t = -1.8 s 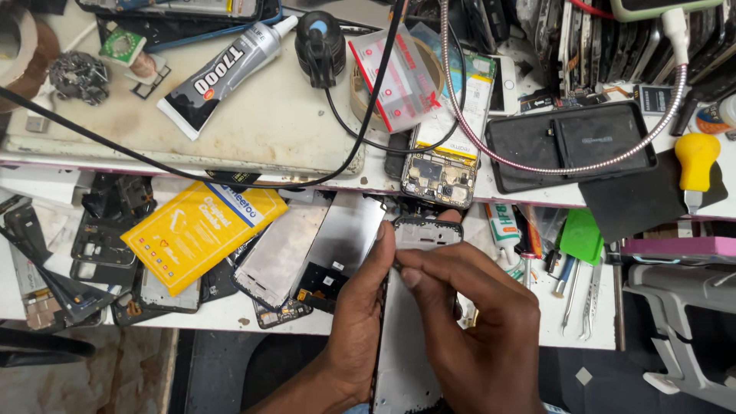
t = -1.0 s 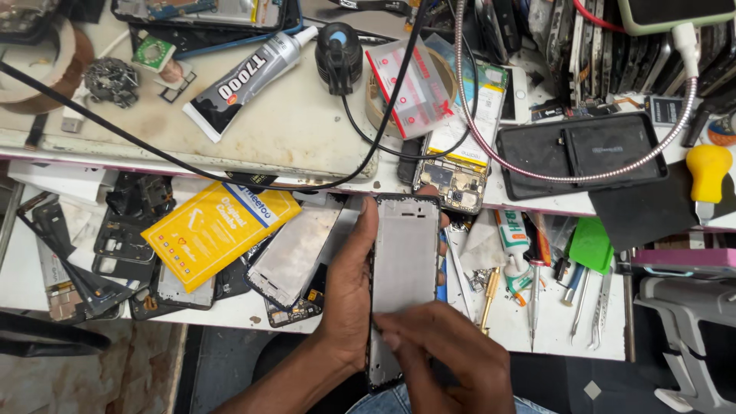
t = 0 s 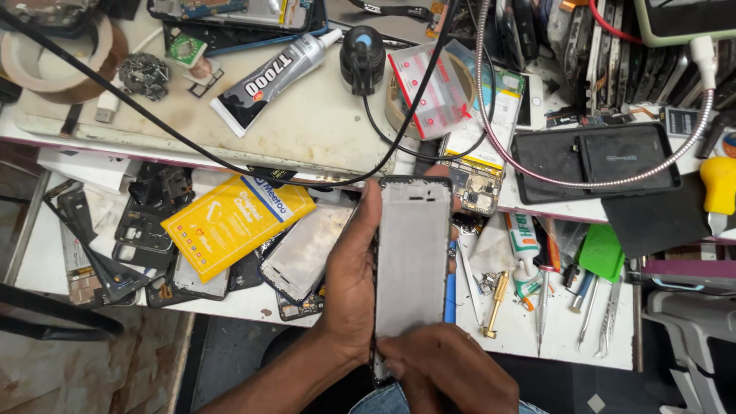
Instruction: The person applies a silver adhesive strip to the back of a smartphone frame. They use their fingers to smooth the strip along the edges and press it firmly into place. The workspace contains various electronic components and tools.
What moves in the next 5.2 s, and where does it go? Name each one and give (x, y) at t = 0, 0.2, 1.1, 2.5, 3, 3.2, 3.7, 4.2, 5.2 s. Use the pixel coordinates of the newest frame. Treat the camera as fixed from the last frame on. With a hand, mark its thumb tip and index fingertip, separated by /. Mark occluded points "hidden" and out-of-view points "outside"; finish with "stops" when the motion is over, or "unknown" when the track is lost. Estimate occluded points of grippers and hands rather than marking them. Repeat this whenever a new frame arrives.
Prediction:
silver phone frame with black rim: (412, 276) (410, 275) (411, 271) (413, 281) (422, 284) (437, 283) (434, 264) (440, 254) (434, 246)
small thin metal blade: (386, 310) (385, 309) (389, 307) hidden hidden hidden hidden (410, 308) (427, 300)
left hand: (363, 187)/(443, 194) (359, 181)/(442, 191) (360, 181)/(438, 177) (401, 195)/(436, 200) (415, 211)/(453, 220) (423, 213)/(468, 234) (383, 192)/(478, 199) (377, 195)/(477, 204) (367, 194)/(465, 194)
right hand: (402, 342)/(388, 328) (402, 323)/(392, 307) (401, 318)/(394, 299) (445, 307)/(432, 297) (434, 281)/(425, 300) (472, 259)/(457, 274) (565, 280)/(559, 269) (424, 327)/(420, 301) (437, 318)/(433, 293)

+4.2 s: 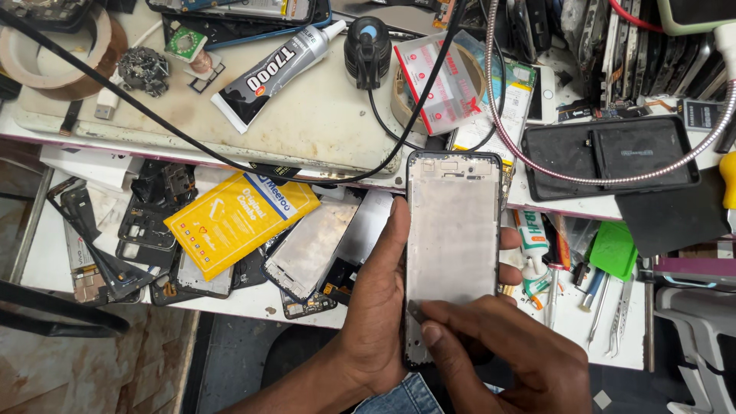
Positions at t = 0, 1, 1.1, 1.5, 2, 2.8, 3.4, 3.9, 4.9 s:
silver phone frame with black rim: (453, 260) (447, 252) (449, 252) (452, 254) (450, 256) (446, 254) (436, 246) (446, 254) (442, 242)
small thin metal blade: (421, 313) (439, 306) (445, 306) (487, 310) (432, 307) (426, 306) (422, 306) (418, 305) hidden
left hand: (389, 199)/(491, 209) (379, 198)/(479, 198) (379, 198)/(480, 199) (381, 197)/(485, 199) (382, 200)/(481, 203) (379, 201)/(477, 203) (372, 191)/(472, 196) (378, 198)/(476, 202) (380, 196)/(477, 195)
right hand: (435, 333)/(431, 306) (449, 324)/(445, 299) (457, 322)/(456, 297) (490, 323)/(488, 297) (446, 315)/(440, 299) (441, 316)/(433, 301) (423, 336)/(416, 323) (427, 309)/(427, 298) (417, 323)/(415, 308)

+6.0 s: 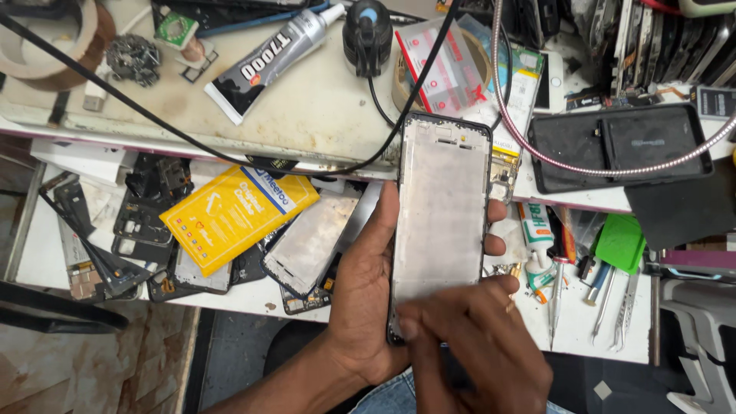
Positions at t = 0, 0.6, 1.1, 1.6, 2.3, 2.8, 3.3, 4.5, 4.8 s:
silver phone frame with black rim: (440, 230) (444, 235) (435, 232) (431, 225) (432, 226) (432, 226) (428, 227) (418, 225) (422, 232)
small thin metal blade: hidden (407, 282) hidden hidden hidden (457, 300) hidden (575, 258) (565, 256)
left hand: (375, 184)/(480, 188) (381, 188)/(481, 197) (372, 187)/(481, 204) (367, 187)/(469, 193) (366, 187)/(474, 197) (368, 183)/(465, 179) (373, 183)/(461, 182) (363, 179)/(449, 172) (362, 183)/(458, 175)
right hand: (412, 317)/(412, 307) (424, 305)/(421, 298) (412, 318)/(406, 315) (418, 309)/(414, 306) (414, 317)/(412, 304) (467, 309)/(461, 289) (501, 304)/(487, 297) (586, 275)/(590, 270) (571, 277)/(565, 267)

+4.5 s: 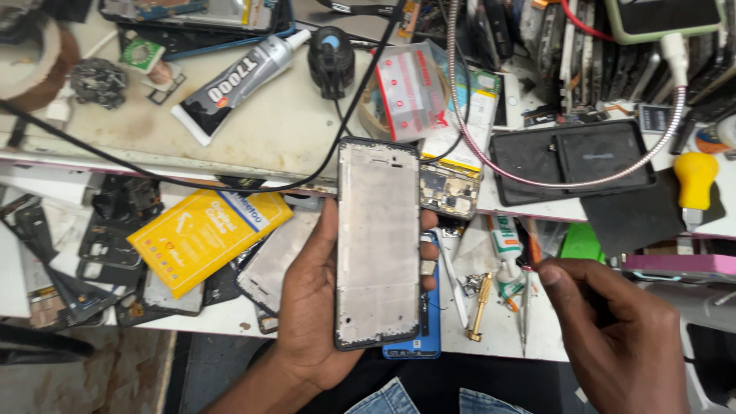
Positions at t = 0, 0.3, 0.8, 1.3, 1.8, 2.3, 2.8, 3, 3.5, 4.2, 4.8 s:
silver phone frame with black rim: (378, 244) (381, 251) (402, 264) (403, 265) (416, 274) (405, 270) (403, 265) (402, 263) (400, 259) (414, 273) (421, 290)
small thin metal blade: (534, 268) (526, 266) (550, 263) (407, 319) (399, 333) hidden hidden hidden hidden hidden hidden
left hand: (323, 202)/(406, 192) (322, 206)/(412, 195) (331, 212)/(437, 200) (340, 223)/(433, 215) (351, 235)/(440, 218) (343, 224)/(437, 220) (343, 224)/(432, 219) (345, 218)/(438, 223) (343, 216)/(432, 218) (368, 219)/(451, 241) (401, 236)/(455, 270)
right hand: (543, 283)/(548, 279) (531, 286)/(527, 277) (561, 276)/(562, 258) (428, 326)/(426, 320) (412, 333)/(414, 322) (398, 353)/(391, 331) (396, 350)/(384, 335) (399, 349)/(386, 335) (390, 361)/(380, 347) (390, 372)/(370, 359) (419, 409)/(383, 388)

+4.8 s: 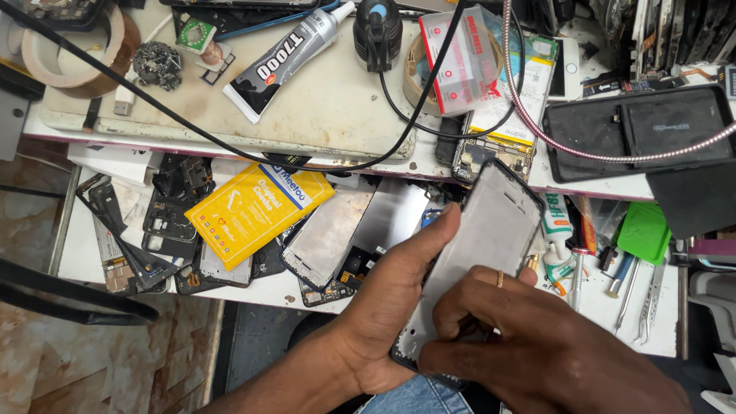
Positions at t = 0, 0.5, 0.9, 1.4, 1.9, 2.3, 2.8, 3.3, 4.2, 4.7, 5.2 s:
silver phone frame with black rim: (469, 269) (472, 272) (473, 273) (473, 271) (472, 264) (474, 267) (459, 247) (440, 237) (465, 271) (476, 275) (471, 268)
small thin metal blade: hidden hidden hidden hidden hidden hidden (417, 355) (419, 351) (441, 236) (508, 194) (574, 237)
left hand: (449, 211)/(507, 249) (451, 212)/(508, 251) (453, 210)/(505, 246) (450, 210)/(509, 243) (441, 205)/(517, 245) (443, 206)/(519, 235) (405, 198)/(494, 212) (352, 198)/(465, 194) (380, 256)/(458, 231) (408, 243)/(462, 226) (401, 220)/(509, 223)
right hand: (464, 391)/(427, 366) (454, 382)/(431, 357) (448, 381)/(426, 357) (443, 378)/(429, 355) (425, 360)/(423, 341) (434, 370)/(427, 350) (424, 352)/(428, 338) (427, 339)/(432, 335) (454, 234)/(456, 217) (513, 203)/(510, 183) (579, 247)/(553, 239)

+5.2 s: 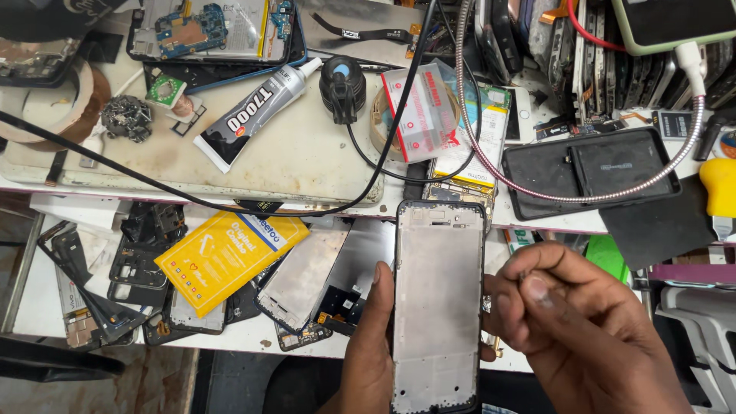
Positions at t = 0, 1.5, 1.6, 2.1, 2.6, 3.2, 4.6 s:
silver phone frame with black rim: (438, 309) (480, 332) (476, 335) (453, 308) (440, 303) (451, 310) (445, 308)
left hand: (371, 265)/(471, 264) (391, 273)/(507, 268) (385, 275)/(482, 265) (389, 261)/(483, 269) (372, 251)/(480, 249) (383, 262)/(482, 252) (371, 274)/(474, 257)
right hand: (534, 285)/(512, 278) (578, 336)/(566, 310) (524, 358)/(504, 302) (456, 372)/(447, 319) (520, 358)/(527, 335) (592, 318)/(616, 338) (490, 350)/(496, 343)

